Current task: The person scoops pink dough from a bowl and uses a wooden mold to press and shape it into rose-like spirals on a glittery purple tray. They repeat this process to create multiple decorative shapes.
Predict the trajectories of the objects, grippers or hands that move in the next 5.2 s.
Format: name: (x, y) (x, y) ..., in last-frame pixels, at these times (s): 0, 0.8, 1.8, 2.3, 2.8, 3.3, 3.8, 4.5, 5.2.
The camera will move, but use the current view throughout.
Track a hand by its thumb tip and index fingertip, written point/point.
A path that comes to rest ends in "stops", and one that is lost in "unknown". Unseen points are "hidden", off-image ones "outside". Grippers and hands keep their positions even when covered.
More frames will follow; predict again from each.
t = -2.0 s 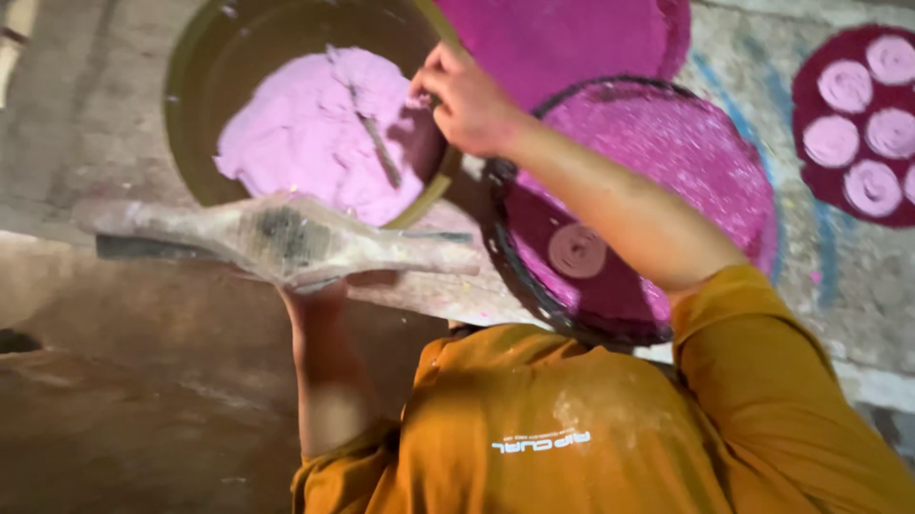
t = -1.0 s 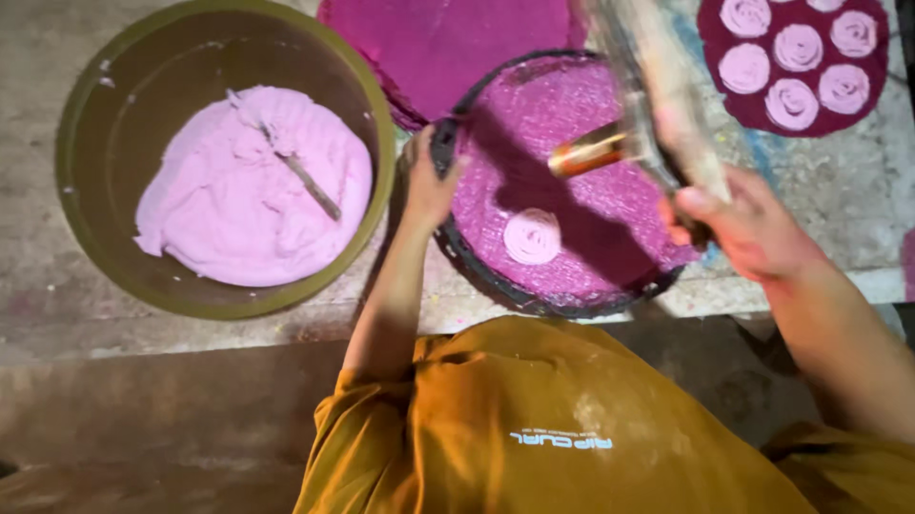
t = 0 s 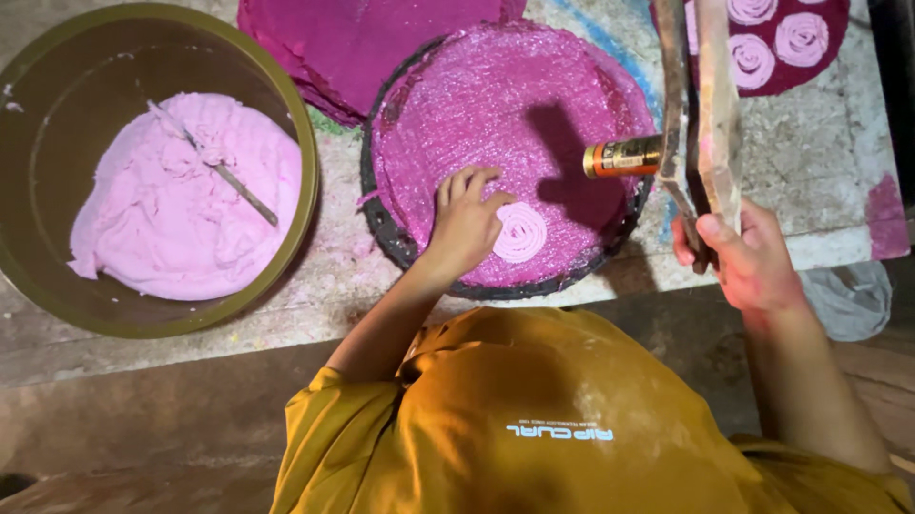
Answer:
wooden dough press: (693, 146) (428, 466) (66, 270) (105, 273) (120, 269) (16, 283) (180, 227) (152, 238) (81, 230)
flat wooden stick: (223, 171) (223, 171) (176, 128) (152, 106) (179, 133) (215, 170) hidden hidden (137, 200)
black tray with glittery purple mat: (512, 160) (482, 153) stops
left hand: (493, 217)/(512, 193) (405, 444)/(410, 421) (124, 268)/(80, 263) (158, 268)/(119, 266) (172, 270)/(132, 263) (72, 265)/outside (211, 233)/(148, 197) (158, 242)/(88, 215) (127, 236)/(54, 221)
right hand: (707, 220)/(683, 218) (485, 464)/(480, 414) (287, 143)/(256, 96) (225, 91)/(223, 85) (224, 163)/(214, 154) (278, 147)/(263, 146) (225, 224)/(204, 222) (215, 239)/(194, 232) (244, 206)/(214, 181)

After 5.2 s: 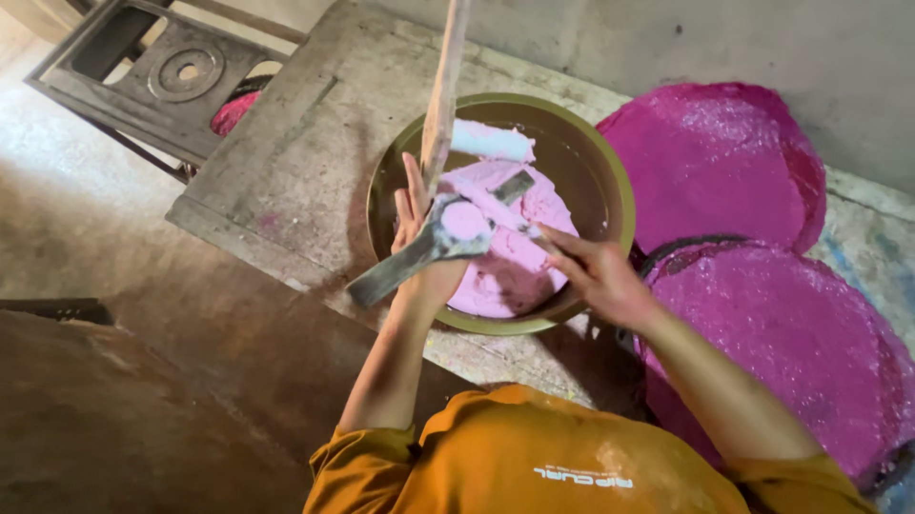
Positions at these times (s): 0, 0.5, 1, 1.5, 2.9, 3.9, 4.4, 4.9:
wooden dough press: (450, 207) (437, 191) (623, 369) (733, 383) (708, 386) (713, 361) (757, 368) (722, 386)
left hand: (465, 229)/(447, 193) (456, 239)/(451, 213) (611, 397)/(618, 365) (719, 427)/(734, 418) (634, 282)/(648, 283) (633, 247)/(650, 250) (660, 255)/(682, 258) (630, 267)/(643, 270)
right hand: (547, 267)/(537, 238) (558, 244)/(555, 190) (736, 424)/(783, 381) (811, 470)/(756, 399) (764, 438)/(736, 489) (762, 414)/(755, 470) (814, 415)/(798, 474) (776, 433)/(751, 494)

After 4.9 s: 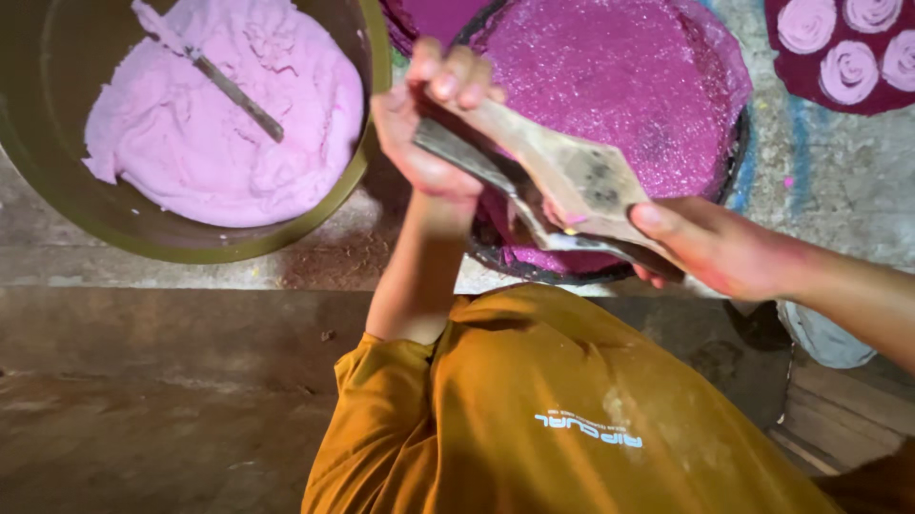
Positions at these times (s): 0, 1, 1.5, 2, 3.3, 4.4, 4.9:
wooden dough press: (572, 186) (562, 110) (543, 131) (552, 113) (630, 110) (630, 175) (658, 121)
left hand: (406, 86)/(423, 81) outside/(429, 12) (361, 32)/(391, 30) outside outside (538, 35)/(603, 27) outside
right hand: (641, 206)/(633, 267) (626, 132)/(630, 183) (618, 157)/(616, 209) (622, 142)/(623, 187) (711, 121)/(649, 181) (694, 196)/(617, 221) (725, 147)/(652, 167)

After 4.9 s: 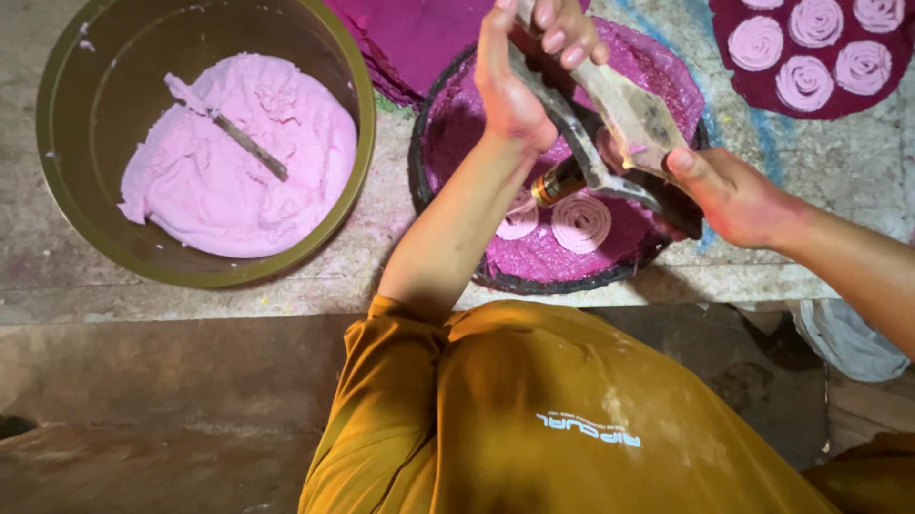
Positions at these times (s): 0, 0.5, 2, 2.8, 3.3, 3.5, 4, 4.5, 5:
wooden dough press: (615, 131) (608, 130) (601, 350) (557, 254) (592, 206) (563, 198) (518, 254) (483, 263) (391, 244)
left hand: outside/(538, 30) (520, 1)/(536, 31) (603, 379)/(645, 349) (475, 256)/(505, 247) (556, 270)/(576, 219) (548, 259)/(565, 215) (513, 247)/(487, 199) (454, 264)/(436, 197) (393, 236)/(332, 197)
right hand: (680, 148)/(627, 176) (665, 149)/(658, 202) (658, 395)/(687, 297) (790, 203)/(787, 208) (755, 283)/(798, 261) (719, 261)/(706, 286) (780, 252)/(819, 206) (722, 200)/(732, 172) (541, 259)/(563, 227)

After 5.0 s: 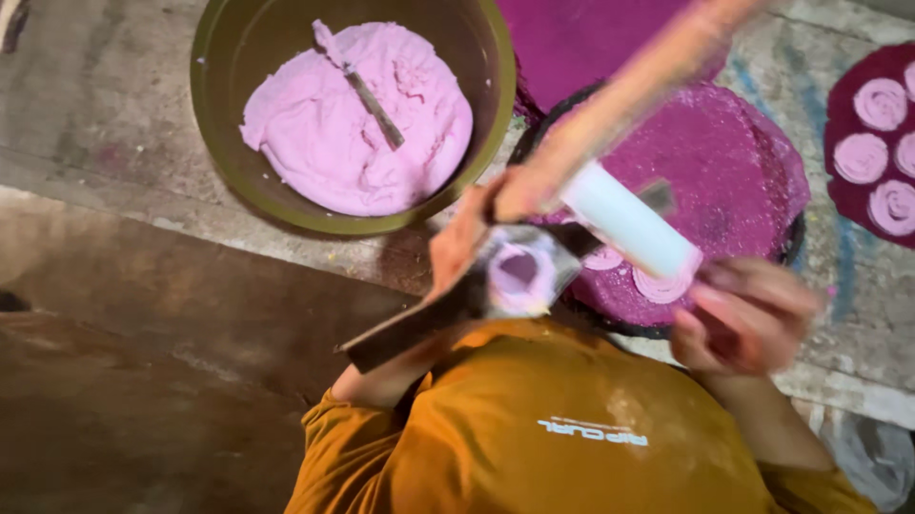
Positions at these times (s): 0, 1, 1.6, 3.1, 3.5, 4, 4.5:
wooden dough press: (536, 243) (400, 181) (293, 152) (276, 146) (352, 199) (359, 211) (360, 201)
flat wooden stick: (363, 93) (363, 93) (363, 93) (590, 210) (636, 240) (419, 329) (400, 307)
small pink dough spiral: (602, 257) (637, 261) (694, 218) (424, 223) stops
left hand: (536, 236)/(503, 182) (424, 239)/(414, 228) (342, 193)/(329, 188) (308, 134)/(249, 114) (357, 167)/(286, 143) (338, 177)/(305, 175) (384, 190)/(316, 152)
right hand: (671, 303)/(703, 280) (645, 275)/(657, 246) (718, 250)/(716, 212) (682, 244)/(643, 200) (700, 241)/(702, 198) (511, 373)/(521, 350) (417, 306)/(421, 299)

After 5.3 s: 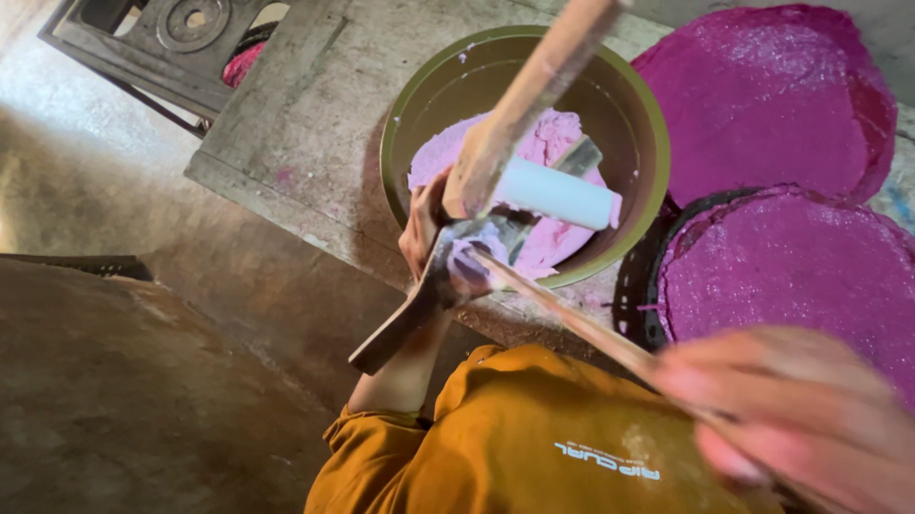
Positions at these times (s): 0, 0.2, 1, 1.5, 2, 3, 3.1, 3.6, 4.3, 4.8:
wooden dough press: (479, 228) (448, 206) (442, 219) (393, 303) (449, 299) (394, 233) (394, 223) (411, 212) (416, 211) (428, 204)
flat wooden stick: (608, 343) (721, 331) (788, 304) (706, 296) (708, 239) (491, 347) (509, 403) (544, 412) (577, 454) (501, 418)
left hand: (494, 224)/(454, 185) (474, 210)/(452, 182) (479, 265)/(473, 251) (403, 286)/(372, 273) (447, 274)/(409, 254) (396, 251)/(443, 230) (402, 243)/(438, 220) (419, 240)/(454, 216) (429, 242)/(462, 218) (447, 235)/(479, 212)
right hand: (687, 424)/(701, 393) (835, 357)/(844, 336) outside (792, 291)/(797, 286) (809, 311)/(801, 299) (513, 323)/(488, 298) (518, 335)/(495, 323) (526, 332)/(504, 303) (533, 348)/(502, 327) (536, 322)/(507, 298)

